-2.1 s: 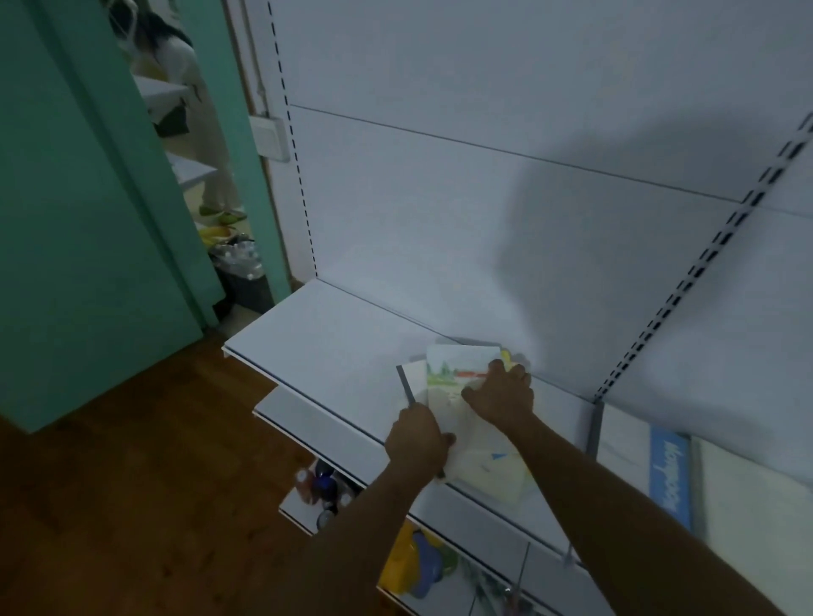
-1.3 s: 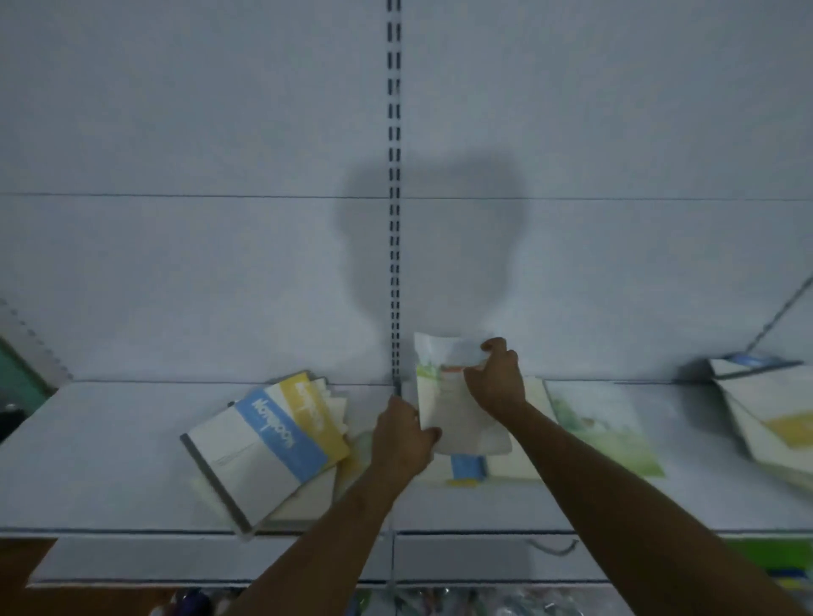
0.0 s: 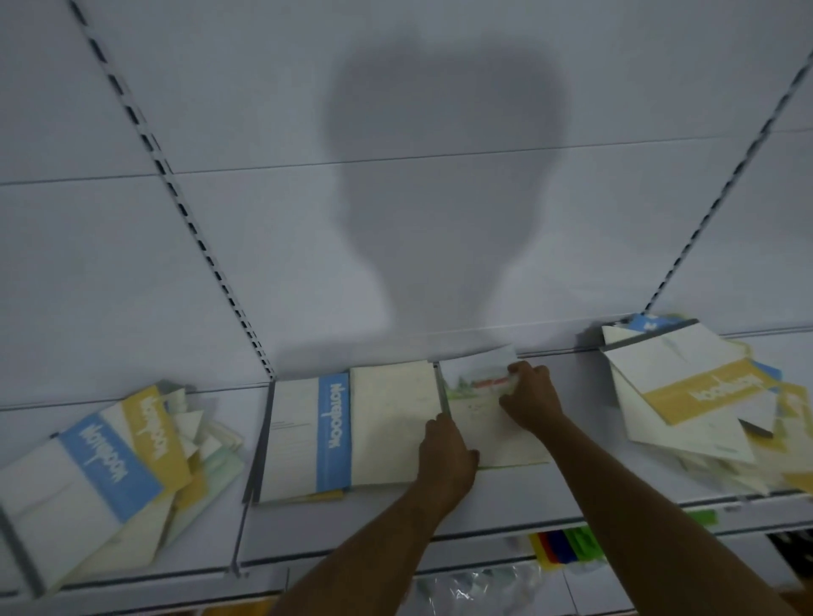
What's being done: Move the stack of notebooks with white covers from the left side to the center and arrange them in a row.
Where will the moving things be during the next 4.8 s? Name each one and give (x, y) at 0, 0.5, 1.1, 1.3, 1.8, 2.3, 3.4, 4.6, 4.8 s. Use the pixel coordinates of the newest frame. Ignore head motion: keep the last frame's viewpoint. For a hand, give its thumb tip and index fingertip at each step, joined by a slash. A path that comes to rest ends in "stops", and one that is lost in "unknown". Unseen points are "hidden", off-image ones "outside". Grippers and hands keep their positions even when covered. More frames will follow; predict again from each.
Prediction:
notebook with landscape picture: (493, 409) (460, 415) stops
white notebook with blue band: (70, 498) (70, 498) (87, 490) (69, 500) (34, 512) (131, 465) outside stops
white notebook with yellow band: (146, 442) (146, 442) (146, 442) (146, 442) (146, 442) (146, 442) (146, 442) (171, 432) (229, 419)
left hand: (477, 446)/(450, 423) (388, 435)/(378, 434) (44, 504)/(2, 510) (37, 544)/outside (27, 537)/outside (200, 458)/(177, 445) (163, 451)/(155, 439) (169, 478)/(122, 454) (227, 462)/(182, 437)
right hand: (505, 398)/(511, 370) (465, 388)/(477, 369) (84, 445)/(113, 415) (57, 472)/(99, 437) (86, 464)/(124, 429) (248, 403)/(279, 371) (189, 418)/(208, 400) (221, 415)/(244, 393) (273, 401)/(293, 382)

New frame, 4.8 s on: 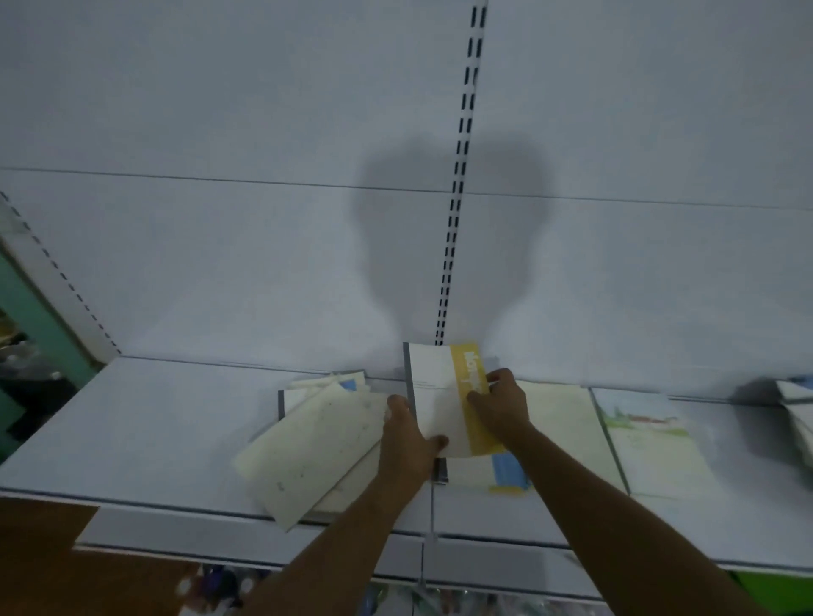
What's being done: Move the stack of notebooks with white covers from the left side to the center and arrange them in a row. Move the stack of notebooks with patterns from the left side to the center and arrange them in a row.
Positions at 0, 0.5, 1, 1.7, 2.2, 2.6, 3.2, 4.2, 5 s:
white notebook with yellow band: (452, 400) (485, 427) (486, 419) stops
cream speckled notebook: (311, 451) (311, 451) (311, 451) (326, 454) (418, 429) (552, 425) (566, 433) stops
cream speckled notebook: (353, 485) (353, 485) (353, 485) (353, 485) (353, 485) (353, 485) (353, 485) (331, 448) (444, 423)
left hand: (446, 437)/(413, 408) (474, 452)/(442, 424) (439, 419)/(420, 413) (298, 453)/(259, 443) (374, 414)/(370, 425) (522, 430)/(505, 421) (550, 451)/(529, 432) (315, 461)/(277, 451) (421, 431)/(400, 425)
right hand: (472, 394)/(486, 380) (503, 428)/(513, 417) (448, 410)/(455, 401) (368, 426)/(384, 410) (450, 396)/(456, 401) (575, 412)/(579, 398) (590, 425)/(598, 410) (354, 435)/(374, 430) (463, 411)/(476, 402)

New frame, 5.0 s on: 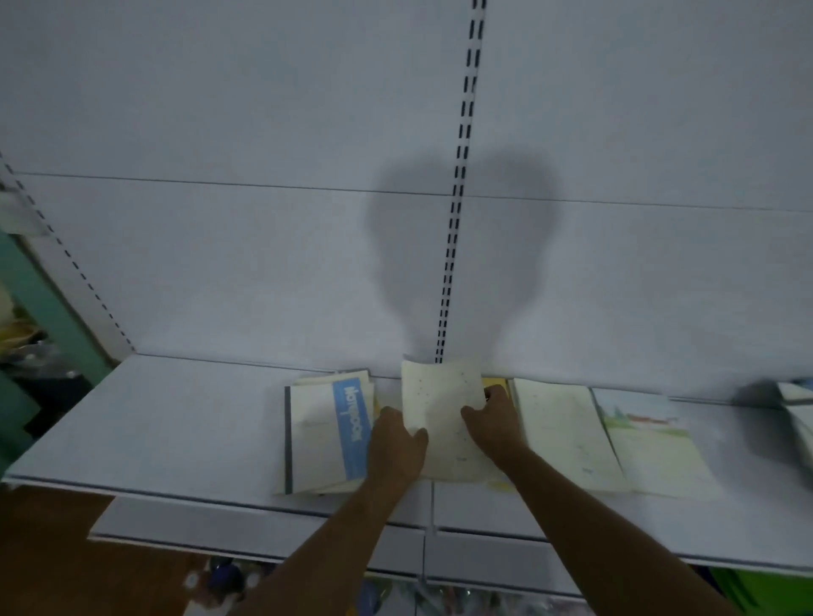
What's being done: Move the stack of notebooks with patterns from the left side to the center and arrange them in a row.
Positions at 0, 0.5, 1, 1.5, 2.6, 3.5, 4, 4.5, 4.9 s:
cream speckled notebook: (445, 419) (558, 425) (559, 433) (571, 435) stops
white notebook with blue band: (327, 433) (327, 433) (327, 433) (327, 433) (395, 399) (478, 422) (485, 426) stops
cream speckled notebook: hidden hidden hidden hidden (319, 433) (319, 433) (338, 435) (328, 420) (405, 391)
left hand: (422, 426)/(402, 420) (548, 450)/(531, 431) (550, 448)/(523, 426) (380, 422)/(361, 414) (374, 414)/(356, 408) (459, 438)/(442, 426) (315, 437)/(286, 430) (292, 439)/(279, 436) (380, 404)/(363, 401)
right hand: (463, 408)/(476, 399) (583, 421)/(586, 414) (591, 433)/(606, 408) (424, 407)/(427, 400) (418, 396)/(425, 389) (497, 418)/(504, 406) (361, 419)/(378, 417) (342, 421)/(362, 416) (434, 390)/(443, 387)

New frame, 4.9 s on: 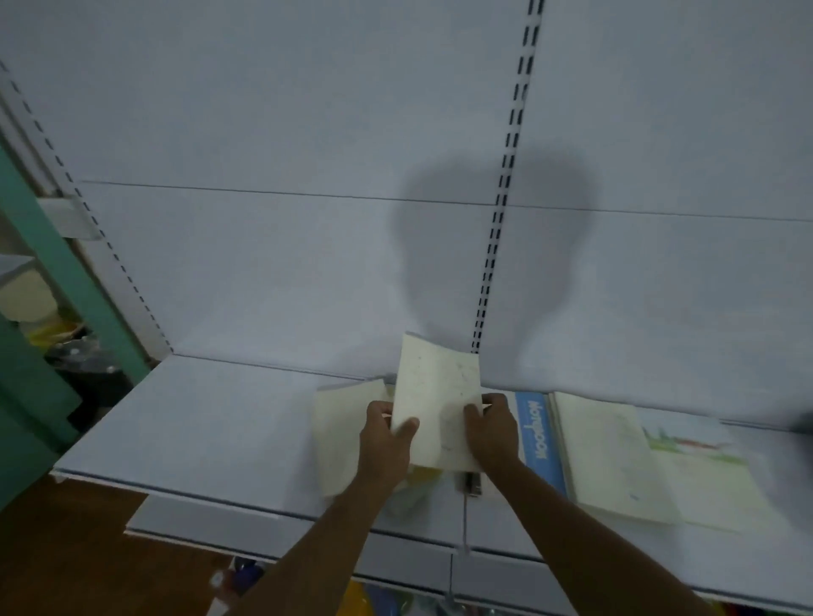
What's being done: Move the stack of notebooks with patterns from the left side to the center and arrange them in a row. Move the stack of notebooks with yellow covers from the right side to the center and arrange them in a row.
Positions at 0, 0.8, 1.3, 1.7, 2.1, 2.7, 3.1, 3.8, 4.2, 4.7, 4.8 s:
cream speckled notebook: (437, 403) (595, 450) (614, 448) (614, 448) (614, 448) (614, 448) (614, 448) hidden hidden hidden hidden
plain cream notebook: (346, 432) (346, 432) (346, 432) (365, 433) (361, 440) (421, 414) (528, 414) (596, 447) (609, 449) stops
white notebook with yellow band: (422, 476) (422, 476) (422, 476) (422, 476) (422, 476) (422, 476) (422, 476) (422, 476) (422, 476) (368, 444) (366, 445)
left hand: (414, 416)/(397, 412) (588, 461)/(565, 450) (516, 436)/(507, 439) (356, 438)/(332, 431) (331, 470)/(311, 464) (393, 441)/(377, 430) (512, 433)/(494, 421) (560, 450)/(545, 438) (413, 435)/(403, 428) (348, 464)/(331, 464) (344, 467)/(336, 468)
right hand: (469, 403)/(478, 401) (643, 459)/(654, 451) (561, 424)/(568, 410) (417, 428)/(421, 419) (378, 440)/(402, 432) (448, 417)/(461, 415) (567, 417)/(582, 419) (620, 453)/(642, 440) (458, 423)/(460, 417) (390, 447)/(416, 435) (392, 447)/(413, 438)

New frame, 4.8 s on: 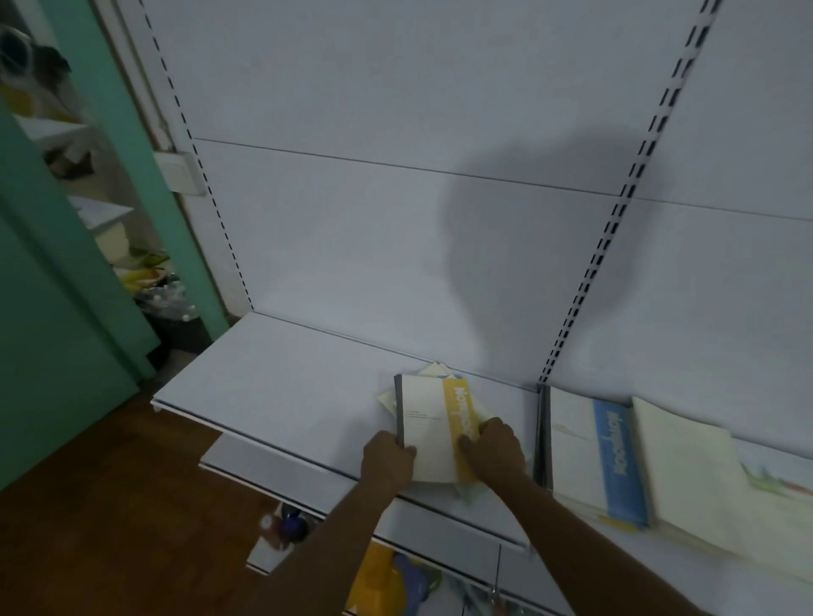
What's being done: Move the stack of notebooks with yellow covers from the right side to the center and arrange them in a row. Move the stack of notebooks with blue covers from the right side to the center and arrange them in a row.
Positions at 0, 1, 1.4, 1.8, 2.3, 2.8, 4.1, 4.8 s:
white notebook with yellow band: (437, 428) (577, 445) (588, 450) (599, 454) stops
white and green notebook: (467, 490) (467, 490) (467, 490) (467, 490) (452, 430) (483, 414) outside (803, 514)
left hand: (413, 445)/(403, 444) (549, 452)/(532, 441) (567, 468)/(542, 451) (530, 451)/(509, 440) (462, 478)/(438, 488) (458, 461)/(459, 457) outside/(806, 533) (732, 483)/(720, 485)
right hand: (461, 434)/(481, 429) (616, 456)/(628, 449) (618, 471)/(620, 463) (554, 437)/(557, 430) (455, 415)/(478, 408) (494, 395)/(507, 393) outside (770, 449)/(780, 436)

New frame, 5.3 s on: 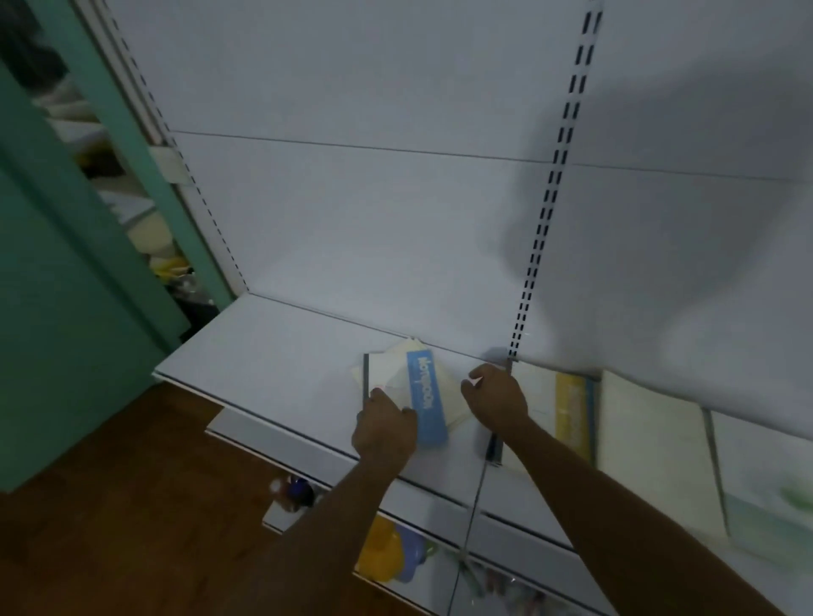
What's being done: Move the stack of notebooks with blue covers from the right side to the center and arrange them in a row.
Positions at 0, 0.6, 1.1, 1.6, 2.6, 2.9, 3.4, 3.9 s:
white notebook with blue band: (401, 398) (416, 393) (506, 380) (539, 425) (550, 418) stops
plain cream notebook: (447, 391) (447, 391) (447, 391) (447, 391) (411, 390) (413, 395) (407, 397) (444, 369)
left hand: (406, 402)/(383, 396) (382, 438)/(373, 426) (466, 415)/(461, 402) (504, 451)/(495, 434) (408, 422)/(375, 420) (401, 430)/(374, 425) (370, 437)/(361, 437) (402, 406)/(394, 401)
right hand: (465, 376)/(472, 372) (445, 389)/(455, 395) (538, 379)/(554, 369) (578, 430)/(585, 418) (516, 421)/(521, 410) (480, 421)/(485, 409) (430, 390)/(443, 396) (481, 350)/(484, 353)

